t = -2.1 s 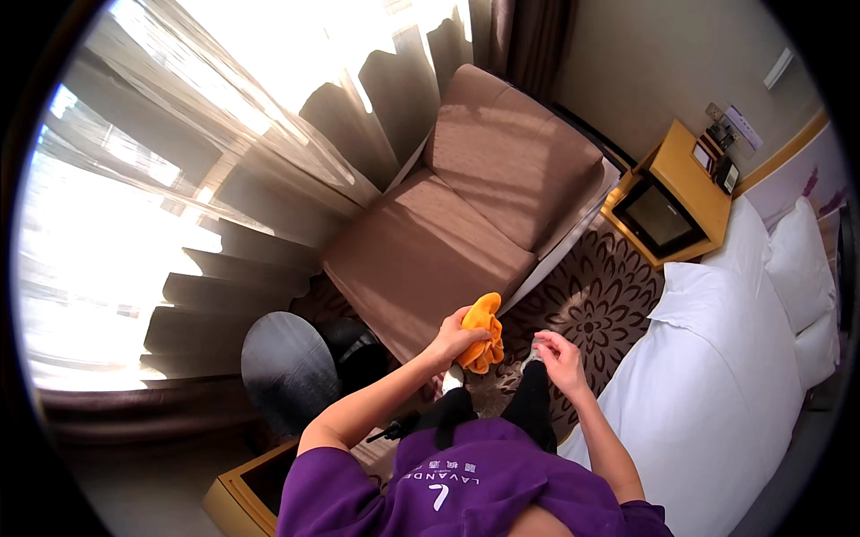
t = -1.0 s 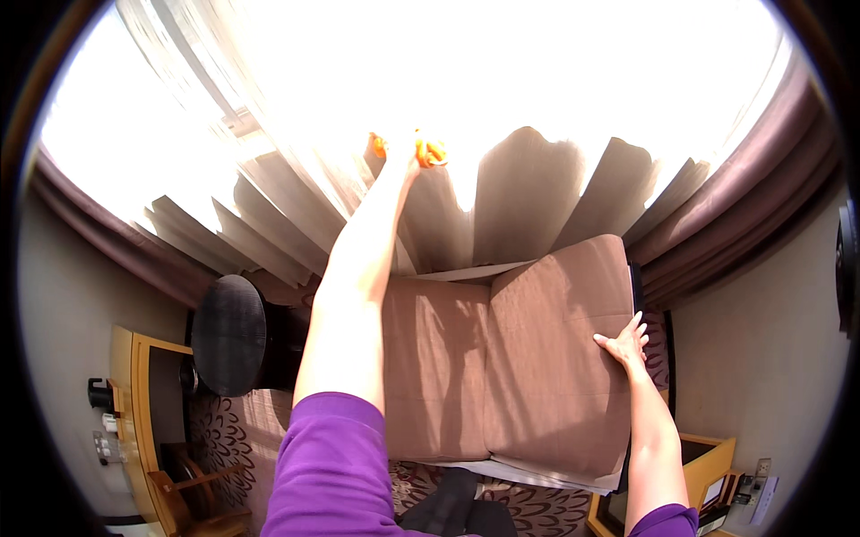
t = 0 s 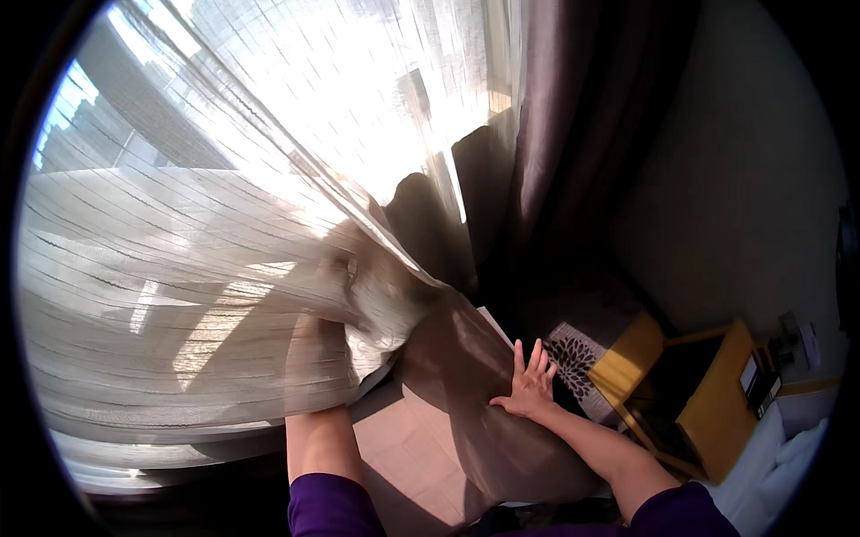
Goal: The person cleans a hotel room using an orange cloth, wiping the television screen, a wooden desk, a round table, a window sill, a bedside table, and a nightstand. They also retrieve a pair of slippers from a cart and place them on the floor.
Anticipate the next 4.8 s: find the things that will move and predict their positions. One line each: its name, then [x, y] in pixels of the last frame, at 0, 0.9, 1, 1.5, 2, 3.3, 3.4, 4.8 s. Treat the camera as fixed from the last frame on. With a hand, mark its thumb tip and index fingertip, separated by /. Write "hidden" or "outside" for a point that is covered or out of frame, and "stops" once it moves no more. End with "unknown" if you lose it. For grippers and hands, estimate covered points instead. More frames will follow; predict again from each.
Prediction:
orange cloth: hidden hidden hidden [512, 414] [557, 346] [727, 472] [729, 470] [731, 463]
sheer white curtain panel: [296, 215] [326, 238] [331, 237] [309, 212] stops
sheer white curtain panel: [113, 434] [140, 475] [140, 475] [140, 475] [140, 475] hidden hidden hidden
left hand: [287, 326]/[286, 319] [300, 245]/[297, 238] [292, 288]/[289, 280] [494, 427]/[494, 398] [542, 359]/[552, 344] [720, 469]/[722, 458] [723, 466]/[724, 456] [761, 383]/[752, 380]
right hand: [497, 401]/[527, 341] [476, 406]/[500, 350] [478, 405]/[503, 347] [569, 493]/[572, 464] outside/[633, 533] [751, 472]/[743, 459] [754, 470]/[746, 457] [724, 469]/[737, 462]

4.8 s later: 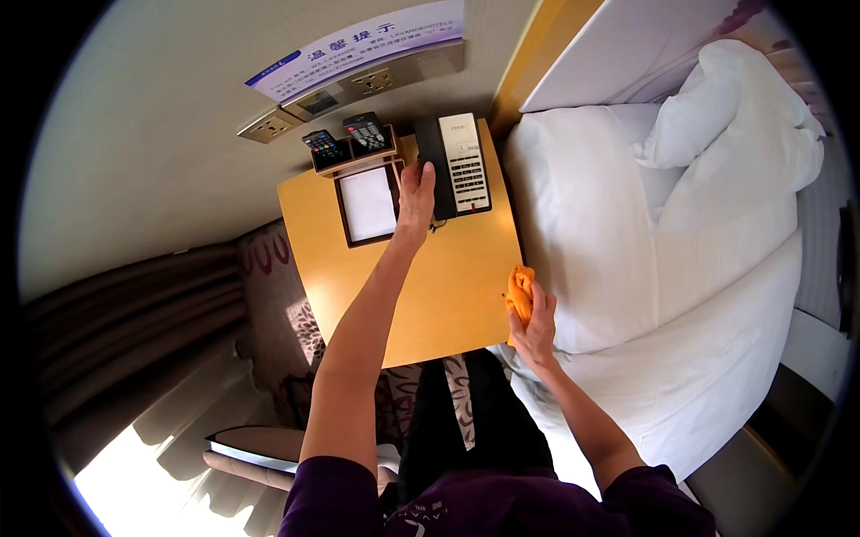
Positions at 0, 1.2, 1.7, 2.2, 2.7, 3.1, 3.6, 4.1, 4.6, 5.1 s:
orange cloth: [520, 293] [441, 305] [436, 322] [467, 278] [350, 289] [417, 143] [296, 262] [488, 295] [519, 283] [521, 278]
brown organizer with remotes and notepad: [365, 188] [365, 188] [365, 188] [375, 188] [281, 222] [231, 317] [237, 332] [317, 229] [366, 194] [350, 198]
left hand: [427, 165]/[423, 167] [429, 154]/[442, 159] [421, 168]/[416, 163] [349, 169]/[336, 137] [253, 209]/[237, 195] [210, 326]/[195, 311] [217, 338]/[201, 319] [289, 219]/[275, 196] [345, 175]/[334, 146] [310, 240]/[276, 207]
right hand: [515, 310]/[533, 281] [465, 320]/[436, 307] [460, 338]/[429, 325] [472, 296]/[477, 266] [377, 301]/[350, 273] [404, 165]/[428, 138] [320, 272]/[289, 260] [491, 323]/[495, 291] [518, 308]/[529, 280] [517, 303]/[532, 275]

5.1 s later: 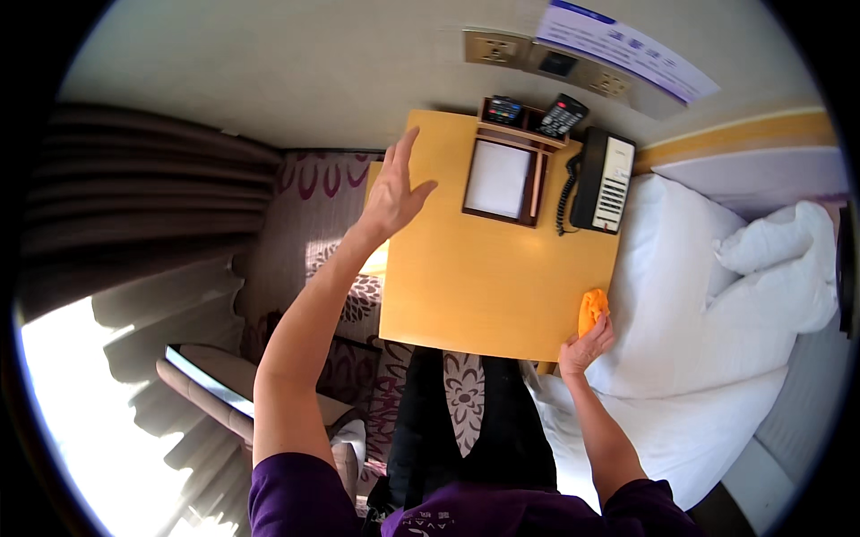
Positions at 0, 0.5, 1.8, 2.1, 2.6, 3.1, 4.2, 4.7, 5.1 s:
orange cloth: [593, 310] [413, 304] [441, 254] [434, 210] [370, 225] [407, 223] [331, 361] [326, 439] [359, 525]
left hand: [432, 182]/[416, 129] [208, 387]/[196, 405] [208, 407]/[196, 403] [198, 401]/[190, 407] [203, 390]/[195, 398] [204, 393]/[198, 403] [218, 373]/[198, 387] [319, 462]/[319, 450] [454, 453]/[460, 443]
right hand: [578, 330]/[605, 311] [436, 321]/[413, 296] [443, 257]/[455, 254] [423, 224]/[444, 211] [387, 231]/[371, 218] [407, 223]/[412, 220] [342, 343]/[333, 358] [325, 445]/[329, 434] [351, 528]/[364, 522]

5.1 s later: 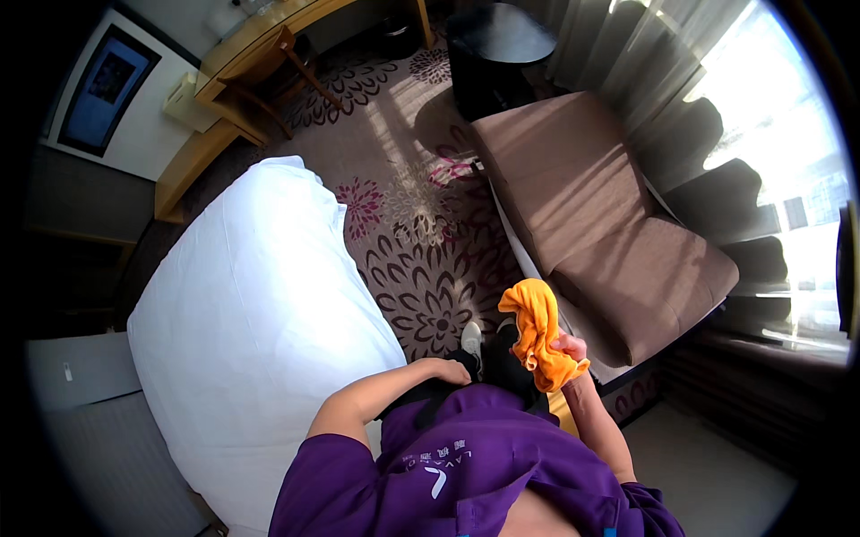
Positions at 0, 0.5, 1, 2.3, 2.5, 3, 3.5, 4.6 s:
orange cloth: [540, 333] [451, 199] [349, 83] [225, 73] [210, 87] [164, 138] [135, 171] [102, 252]
left hand: [467, 386]/[464, 386] [380, 265]/[378, 265] [325, 187]/[327, 190] [244, 122]/[247, 125] [219, 133]/[222, 132] [147, 146]/[158, 143] [123, 172]/[132, 174] [98, 250]/[101, 252]
right hand: [556, 346]/[528, 317] [465, 198]/[437, 193] [353, 73]/[341, 86] [220, 69]/[218, 79] [207, 83]/[204, 93] [162, 136]/[165, 147] [136, 167]/[138, 176] [102, 251]/[104, 256]

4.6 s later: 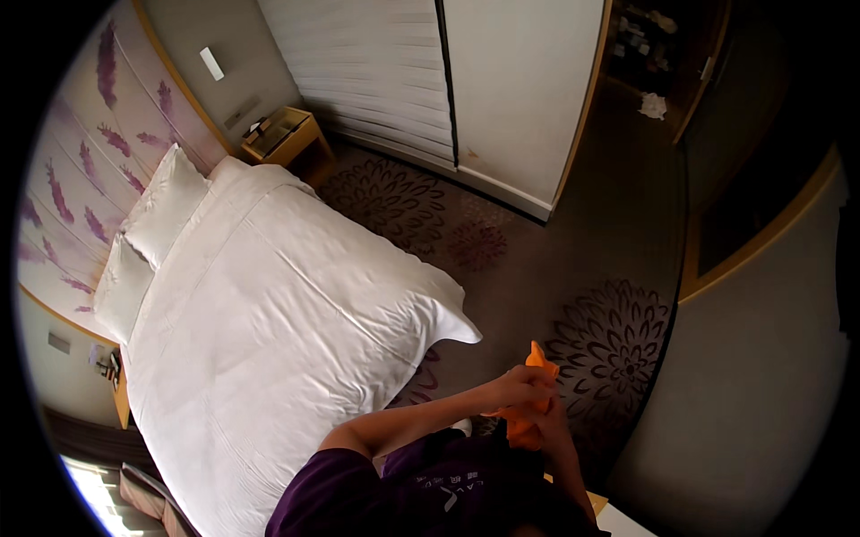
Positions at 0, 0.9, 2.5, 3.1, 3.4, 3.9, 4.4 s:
orange cloth: [533, 396] outside [337, 106] [299, 119] [268, 156] [278, 136] [282, 119]
left hand: [547, 396]/[553, 382] [494, 204]/[495, 205] [339, 124]/[340, 127] [279, 151]/[281, 154] [285, 162]/[287, 165] [248, 154]/[250, 155] [249, 150]/[250, 155]
right hand: [523, 405]/[533, 382] outside [333, 101]/[331, 106] [299, 124]/[300, 119] [270, 160]/[266, 157] [285, 134]/[280, 132] [283, 124]/[281, 120]

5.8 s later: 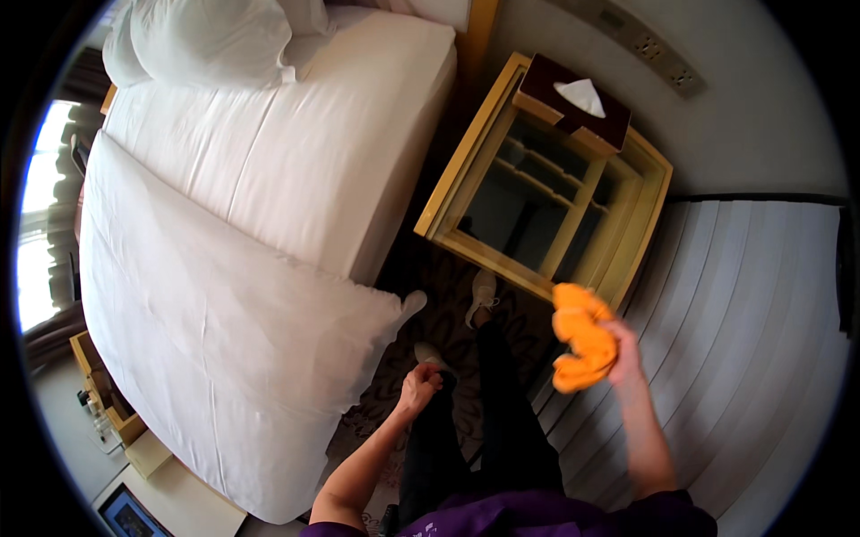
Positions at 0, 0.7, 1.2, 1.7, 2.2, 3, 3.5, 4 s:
orange cloth: [582, 337] [470, 235] [473, 245] [475, 253] [513, 414] outside outside outside
left hand: [437, 376]/[438, 370] [406, 393]/[406, 387] [397, 375]/[396, 369] [407, 392]/[406, 389] [410, 426]/[410, 420] [413, 508]/[419, 500] [417, 531]/[424, 526] outside
right hand: [605, 320]/[593, 309] [472, 250]/[470, 232] [461, 206]/[452, 191] [479, 264]/[471, 250] [528, 416]/[515, 401] outside outside outside

